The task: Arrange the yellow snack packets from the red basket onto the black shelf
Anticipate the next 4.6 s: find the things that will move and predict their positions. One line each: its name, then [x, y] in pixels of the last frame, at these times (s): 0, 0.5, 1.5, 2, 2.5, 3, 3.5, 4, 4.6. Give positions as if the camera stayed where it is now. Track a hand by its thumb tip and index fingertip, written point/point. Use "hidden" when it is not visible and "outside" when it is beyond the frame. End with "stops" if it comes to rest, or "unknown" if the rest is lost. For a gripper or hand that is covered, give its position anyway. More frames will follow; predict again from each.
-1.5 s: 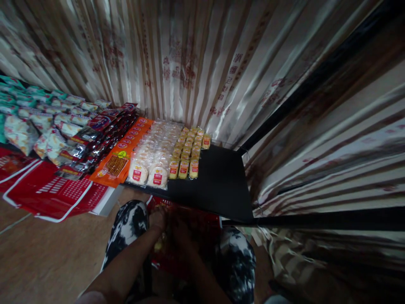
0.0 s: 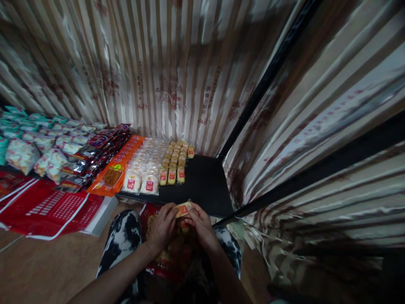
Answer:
yellow snack packet with red label: [184, 209] [195, 194] [192, 154] stops
yellow snack packet with red label: hidden hidden hidden hidden hidden hidden hidden [162, 222] [172, 226]
left hand: [172, 218]/[180, 210] [191, 186]/[201, 187] unknown
right hand: [189, 206]/[186, 204] [199, 194]/[196, 191] [194, 158]/[195, 154] [194, 160]/[193, 155] unknown

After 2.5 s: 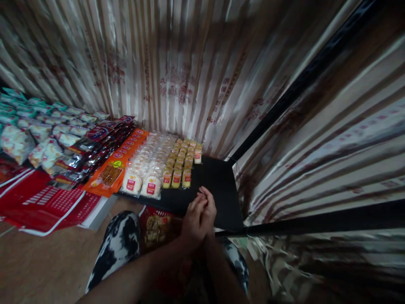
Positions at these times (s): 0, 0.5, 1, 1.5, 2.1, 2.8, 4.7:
yellow snack packet with red label: hidden hidden hidden [161, 229] [174, 239] [197, 232] [199, 161]
left hand: [205, 213]/[206, 201] [158, 244]/[162, 233] [159, 232]/[162, 232] [163, 221]/[160, 222] [170, 230]/[167, 227] [189, 224]/[192, 215] unknown

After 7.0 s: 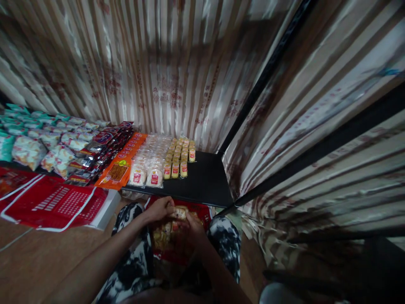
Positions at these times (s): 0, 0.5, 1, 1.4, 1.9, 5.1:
yellow snack packet with red label: [179, 213] [191, 205] [199, 188] [200, 182] [199, 177] [192, 159]
left hand: [174, 209]/[173, 208] [189, 200]/[190, 194] [192, 190]/[193, 187] [193, 188]/[200, 185] [195, 186]/[200, 181] unknown

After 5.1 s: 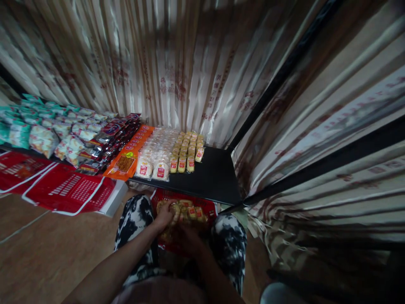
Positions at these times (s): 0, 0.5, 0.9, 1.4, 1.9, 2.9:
yellow snack packet with red label: hidden [176, 226] [188, 208] [203, 198] [209, 178] [199, 161]

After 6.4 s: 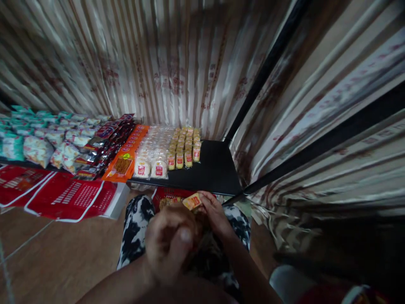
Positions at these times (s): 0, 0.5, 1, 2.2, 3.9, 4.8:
yellow snack packet with red label: [192, 202] [197, 180] [199, 175] [198, 156] stops
left hand: [185, 210]/[183, 217] [191, 181]/[191, 184] [194, 169]/[194, 170] [195, 169]/[201, 161] [188, 206]/[192, 199] [190, 197]/[192, 192]
right hand: [200, 194]/[197, 193] [206, 174]/[203, 176] [206, 175]/[205, 178] [201, 160]/[201, 161] [194, 200]/[192, 199] [205, 196]/[204, 188]

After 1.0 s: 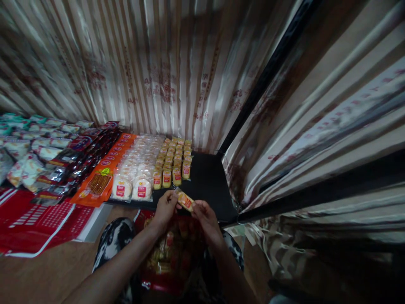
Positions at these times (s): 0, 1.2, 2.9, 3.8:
yellow snack packet with red label: [185, 201] [186, 175] stops
left hand: [179, 195]/[179, 194] [182, 191]/[189, 181] [174, 234]/[178, 224] [173, 231]/[176, 223]
right hand: [193, 203]/[192, 205] [189, 180]/[190, 180] [181, 225]/[179, 223] [190, 233]/[190, 219]

